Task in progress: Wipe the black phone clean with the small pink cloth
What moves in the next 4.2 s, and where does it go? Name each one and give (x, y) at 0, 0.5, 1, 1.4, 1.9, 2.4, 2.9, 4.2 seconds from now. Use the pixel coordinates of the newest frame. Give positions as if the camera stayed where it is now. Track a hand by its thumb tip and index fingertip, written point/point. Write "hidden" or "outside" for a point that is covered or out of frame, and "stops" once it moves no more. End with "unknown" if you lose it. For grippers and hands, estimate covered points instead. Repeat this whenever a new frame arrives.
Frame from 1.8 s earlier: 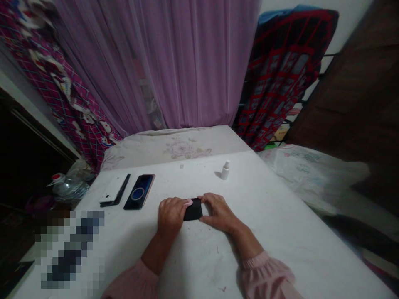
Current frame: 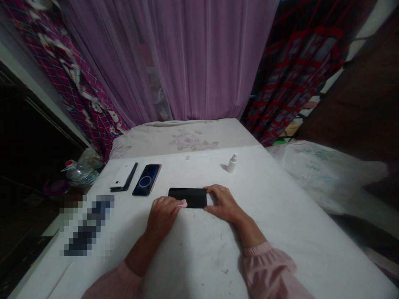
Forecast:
black phone: (188, 198) (187, 199) (191, 200) (194, 197) (201, 200) (201, 200) (197, 196) (200, 200)
small pink cloth: (183, 203) (171, 187) (174, 188) (175, 183) (178, 189) (195, 189) (217, 192) (178, 195)
left hand: (180, 205)/(185, 204) (171, 187)/(172, 187) (173, 190)/(176, 188) (173, 184)/(176, 182) (177, 191)/(181, 188) (195, 192)/(198, 190) (219, 198)/(220, 194) (176, 198)/(180, 196)
right hand: (208, 208)/(206, 194) (208, 207)/(207, 195) (207, 207)/(202, 188) (212, 206)/(202, 187) (222, 204)/(217, 196) (219, 204)/(214, 198) (218, 203)/(213, 199) (217, 203)/(210, 196)

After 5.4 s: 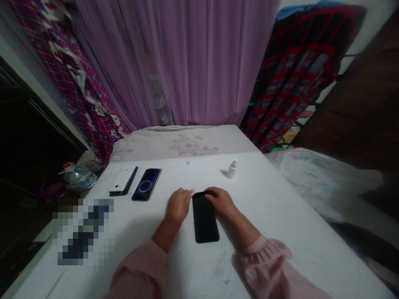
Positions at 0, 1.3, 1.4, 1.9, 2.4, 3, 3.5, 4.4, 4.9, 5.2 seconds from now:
black phone: (205, 217) (202, 207) (202, 207) (203, 208) (203, 225) (198, 204) (198, 204) (200, 202) (200, 204) (197, 209)
small pink cloth: (190, 193) (185, 211) (183, 211) (190, 213) (187, 204) (182, 193) (176, 205) (171, 209) (206, 197) (202, 205)
left hand: (191, 193)/(194, 193) (185, 212)/(187, 214) (183, 211)/(186, 211) (189, 227)/(191, 209) (186, 203)/(187, 204) (180, 191)/(182, 193) (174, 203)/(177, 206) (168, 210)/(172, 210) (202, 203)/(205, 199) (195, 207)/(199, 202)
right hand: (206, 195)/(202, 192) (197, 219)/(207, 193) (200, 212)/(207, 190) (204, 195)/(201, 186) (208, 236)/(204, 204) (198, 214)/(203, 195) (199, 213)/(203, 194) (206, 209)/(210, 195) (215, 212)/(211, 203) (213, 216)/(208, 211)

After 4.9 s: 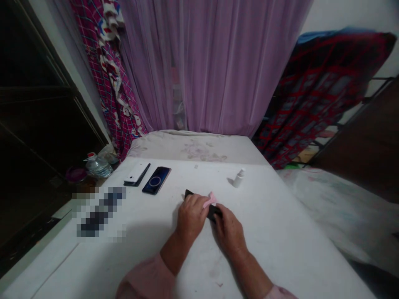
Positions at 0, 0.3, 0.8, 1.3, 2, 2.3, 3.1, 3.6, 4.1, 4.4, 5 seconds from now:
small pink cloth: (211, 199) (205, 206) (201, 197) (185, 191) (180, 200) (192, 198) (208, 200) (204, 192) (194, 193) (194, 187) (179, 201)
left hand: (206, 203)/(209, 201) (199, 206)/(203, 203) (200, 201)/(203, 197) (180, 194)/(185, 192) (173, 202)/(178, 200) (187, 202)/(192, 198) (205, 203)/(208, 198) (202, 193)/(202, 195) (191, 194)/(192, 196) (193, 188)/(193, 190) (174, 201)/(178, 200)
right hand: (217, 215)/(214, 206) (215, 219)/(211, 213) (215, 215)/(212, 210) (217, 211)/(214, 203) (214, 212)/(216, 199) (208, 217)/(213, 199) (212, 219)/(213, 201) stops

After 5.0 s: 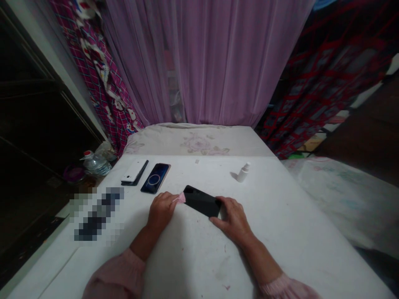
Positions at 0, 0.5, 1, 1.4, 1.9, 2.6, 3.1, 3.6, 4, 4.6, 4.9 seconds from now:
small pink cloth: (180, 199) (212, 216) (217, 207) (211, 200) (200, 194) (187, 189) (190, 192) (179, 208) (184, 188) (177, 207) (188, 208)
left hand: (175, 199)/(179, 197) (212, 217)/(213, 217) (214, 204)/(215, 205) (208, 197)/(209, 199) (198, 192)/(199, 192) (187, 187)/(185, 191) (189, 192)/(188, 194) (175, 210)/(176, 211) (182, 188)/(181, 191) (173, 208)/(173, 213) (184, 211)/(184, 212)
right hand: (215, 216)/(216, 198) (213, 219)/(215, 198) (218, 213)/(221, 194) (218, 222)/(215, 213) (215, 217)/(217, 195) (217, 217)/(224, 189) (216, 217)/(223, 191) (215, 218)/(219, 194) (215, 218)/(218, 194) (213, 219)/(216, 196) (211, 220)/(215, 196)

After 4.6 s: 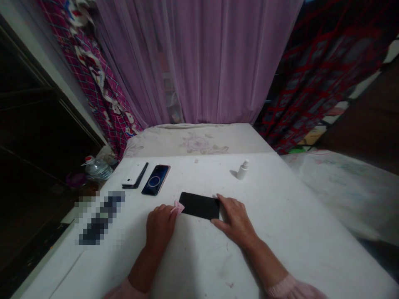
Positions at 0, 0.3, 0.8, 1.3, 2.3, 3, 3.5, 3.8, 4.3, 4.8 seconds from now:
small pink cloth: (178, 208) (189, 209) (201, 192) (193, 193) (192, 205) (199, 209) (186, 190) (195, 192) (199, 208) (183, 197)
left hand: (174, 210)/(174, 214) (185, 212)/(185, 213) (199, 192)/(198, 196) (191, 193)/(190, 197) (188, 205)/(189, 206) (196, 209)/(197, 211) (183, 190)/(183, 192) (194, 191)/(193, 195) (196, 209)/(198, 209) (179, 198)/(181, 199)

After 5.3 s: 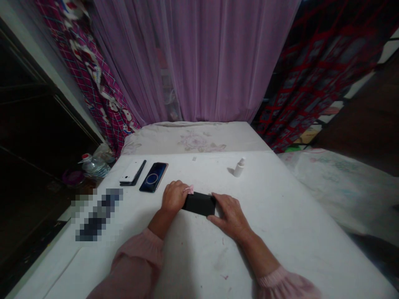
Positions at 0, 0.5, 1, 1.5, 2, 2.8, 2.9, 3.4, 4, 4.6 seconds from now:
small pink cloth: (190, 189) (191, 190) (190, 191) (176, 195) (177, 194) (187, 203) (194, 204) (200, 189) (196, 197) (185, 191)
left hand: (188, 189)/(188, 191) (189, 189)/(189, 192) (188, 189)/(188, 193) (173, 196)/(173, 199) (174, 194)/(175, 196) (184, 204)/(184, 209) (192, 206)/(191, 210) (198, 188)/(197, 192) (194, 195)/(194, 198) (184, 190)/(184, 194)

